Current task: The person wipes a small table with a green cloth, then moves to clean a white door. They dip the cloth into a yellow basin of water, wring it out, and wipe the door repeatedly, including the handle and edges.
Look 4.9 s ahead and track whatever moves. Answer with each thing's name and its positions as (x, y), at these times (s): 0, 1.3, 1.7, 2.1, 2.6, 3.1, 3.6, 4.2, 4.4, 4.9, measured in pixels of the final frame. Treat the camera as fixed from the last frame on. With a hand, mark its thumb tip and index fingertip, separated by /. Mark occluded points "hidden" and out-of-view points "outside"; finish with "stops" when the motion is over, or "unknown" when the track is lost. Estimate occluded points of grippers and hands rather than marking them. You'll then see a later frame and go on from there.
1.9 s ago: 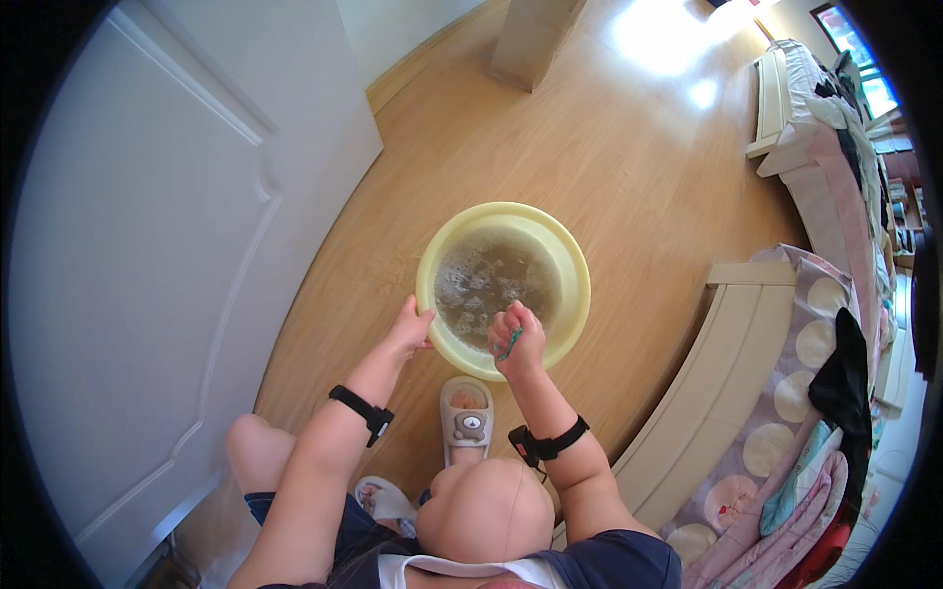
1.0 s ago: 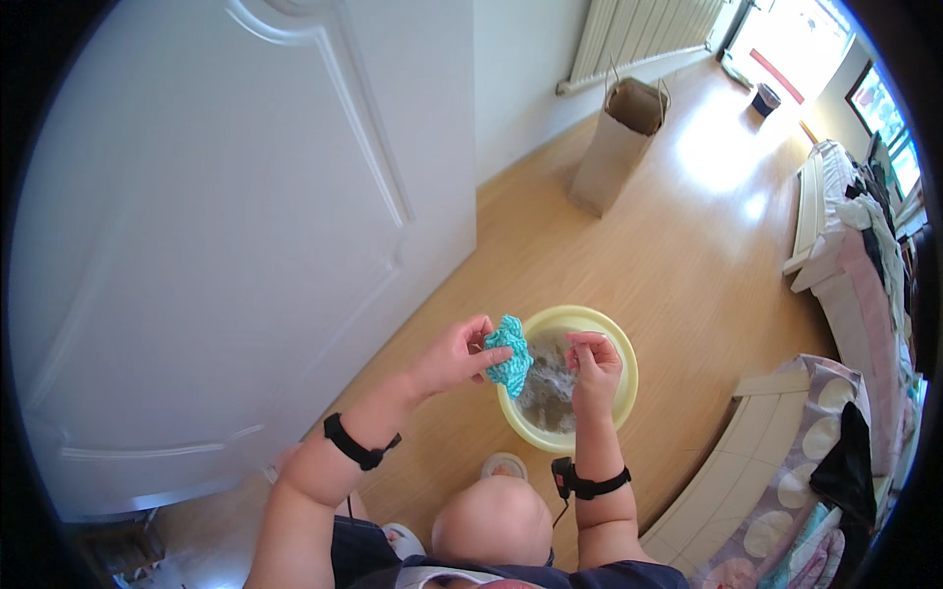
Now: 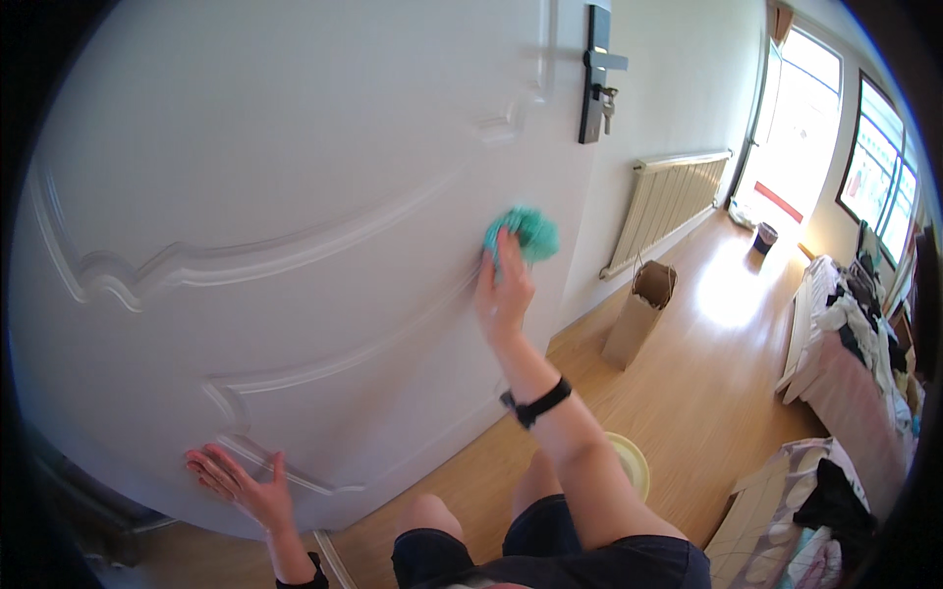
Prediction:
green striped cloth: (523, 237) (124, 195) (146, 382) (198, 461) (189, 429) (195, 416) (238, 512) (180, 435) (241, 476) (304, 507)
left hand: (273, 451)/(204, 445) (259, 490)/(209, 472) (259, 511)/(220, 493) (259, 528)/(228, 512) (265, 545)/(241, 531) (269, 565)/(248, 554) (259, 537)/(234, 521) (218, 470)/(194, 454) (266, 495)/(250, 481) (318, 514)/(312, 507)
right hand: (490, 256)/(502, 229) (156, 287)/(107, 243) (172, 389)/(131, 396) (218, 460)/(192, 461) (224, 457)/(199, 453) (226, 457)/(197, 452) (262, 527)/(236, 522) (201, 442)/(165, 398) (198, 450)/(154, 410) (202, 447)/(147, 411)

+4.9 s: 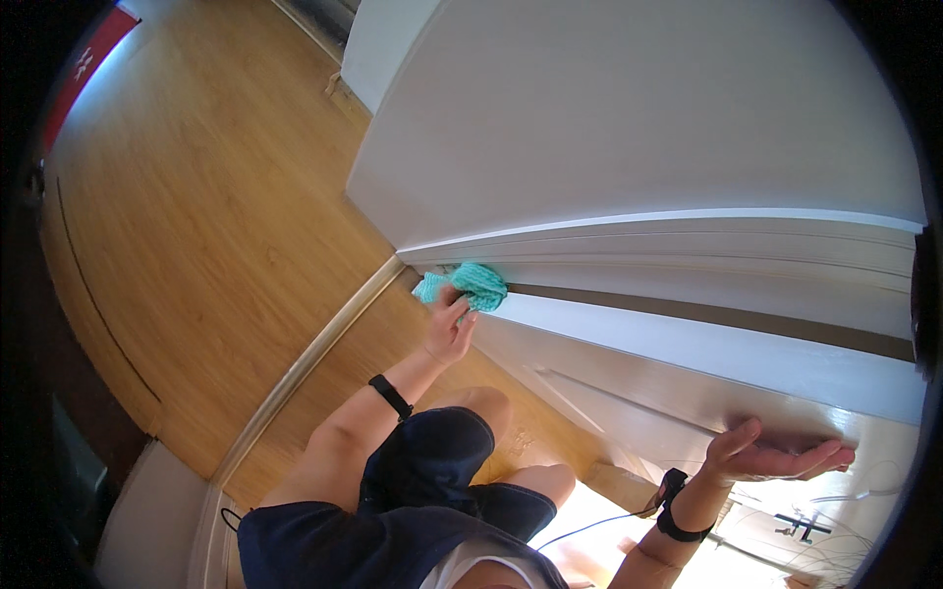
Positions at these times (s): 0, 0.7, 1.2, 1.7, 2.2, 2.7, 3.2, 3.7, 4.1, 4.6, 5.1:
green striped cloth: (470, 286) (411, 283) (405, 277) (394, 294) (415, 283) (430, 288) (443, 284) (513, 298) (500, 297) (553, 293) (613, 310)
left hand: (471, 314)/(476, 300) (421, 291)/(422, 288) (423, 302)/(425, 287) (394, 317)/(396, 309) (415, 288)/(415, 281) (430, 299)/(434, 290) (441, 275)/(446, 268) (520, 312)/(525, 305) (492, 291)/(500, 253) (551, 267)/(549, 241) (602, 368)/(616, 314)
right hand: (755, 420)/(839, 443) (761, 420)/(842, 443) (765, 421)/(845, 441) (761, 416)/(842, 437) (759, 418)/(842, 435) (755, 414)/(839, 435) (755, 407)/(837, 429) (753, 407)/(836, 426) (752, 407)/(834, 426) (748, 403)/(828, 419) (745, 396)/(820, 409)

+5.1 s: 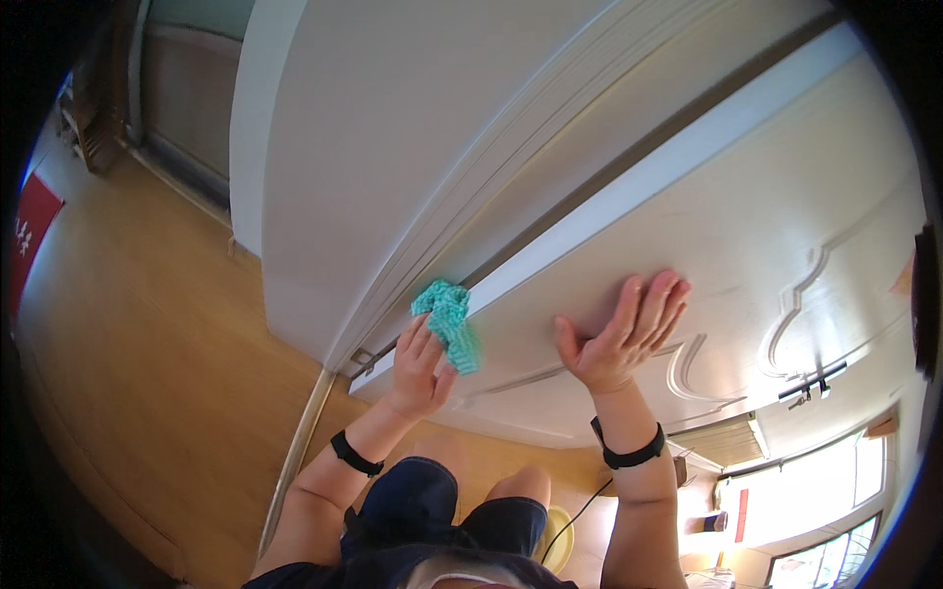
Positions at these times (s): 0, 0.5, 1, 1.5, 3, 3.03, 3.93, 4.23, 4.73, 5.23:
green striped cloth: (448, 318) (466, 267) (788, 35) (730, 92) (560, 318) (575, 308) (508, 354) (595, 367) (638, 351) (798, 365)
left hand: (463, 362)/(452, 320) (487, 331)/(478, 272) (756, 90)/(767, 47) (684, 146)/(706, 112) (556, 355)/(578, 336) (565, 352)/(586, 333) (472, 373)/(501, 363) (507, 342)/(542, 293) (485, 335)/(536, 283) (493, 325)/(525, 276)
right hand: (565, 313)/(635, 275) (553, 311)/(608, 272) (548, 309)/(596, 265) (556, 317)/(587, 282) (595, 434)/(609, 421) (596, 435)/(609, 422) (495, 384)/(507, 361) (607, 388)/(610, 378) (602, 377)/(638, 362) (789, 353)/(804, 354)

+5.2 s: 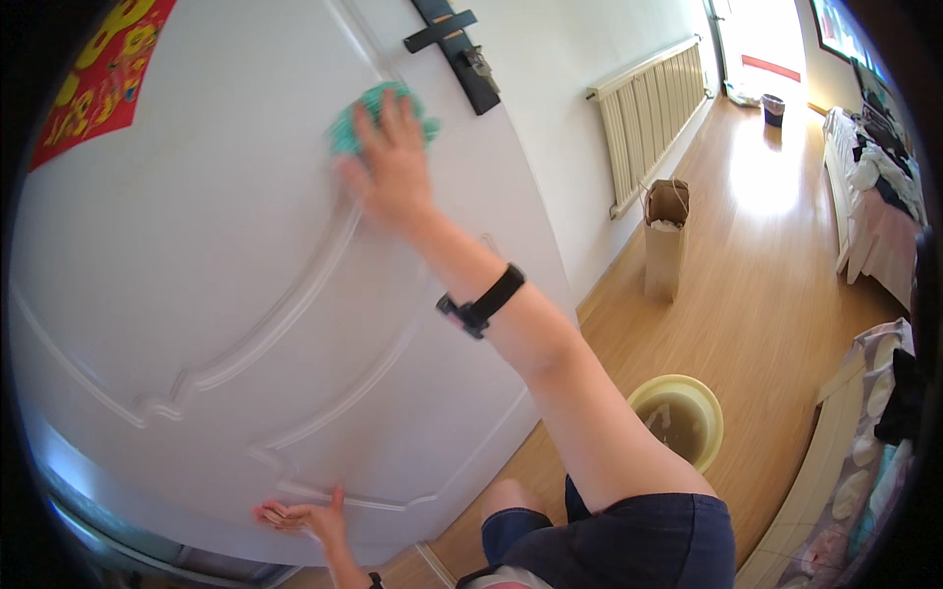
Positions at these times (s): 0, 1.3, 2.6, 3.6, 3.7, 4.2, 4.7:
green striped cloth: (380, 124) (586, 348) (500, 430) (476, 387) (423, 464) (479, 450) (434, 466)
left hand: (333, 486)/(263, 504) (265, 503)/(222, 522) (260, 500)/(214, 516) (298, 494)/(238, 507) (297, 493)/(238, 508) (305, 495)/(250, 506) (312, 492)/(252, 506)
right hand: (343, 170)/(364, 112) (581, 350)/(581, 349) (500, 430)/(507, 422) (468, 409)/(468, 400) (439, 469)/(433, 468) (479, 457)/(474, 448) (444, 474)/(433, 469)

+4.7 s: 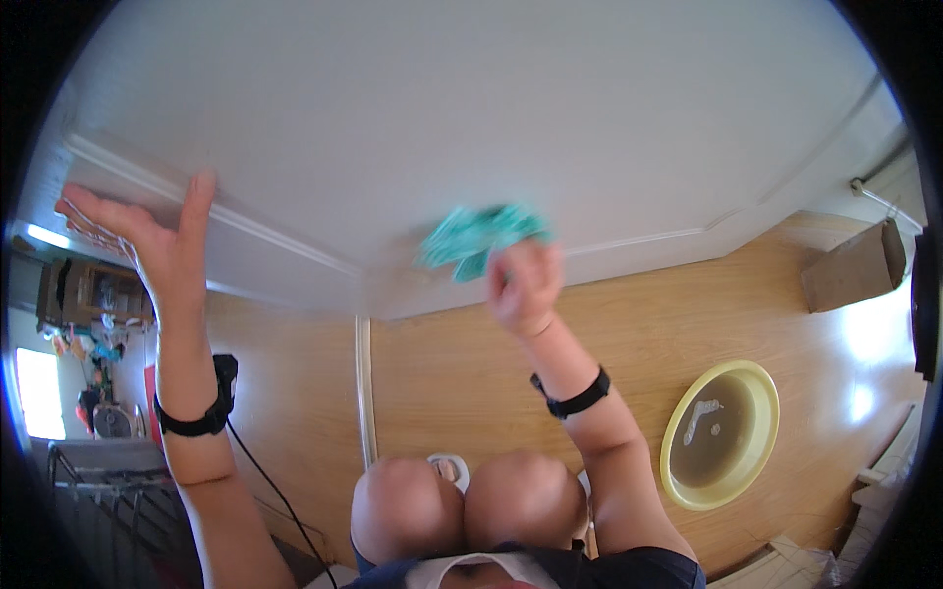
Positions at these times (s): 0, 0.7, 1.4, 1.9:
green striped cloth: (480, 236) (401, 310) (724, 348) (701, 397)
left hand: (215, 170)/(76, 186) (201, 161)/(104, 157) (434, 261)/(411, 193) (711, 412)/(722, 400)
right hand: (484, 260)/(478, 240) (400, 328)/(380, 322) (717, 381)/(725, 355) (684, 434)/(696, 424)

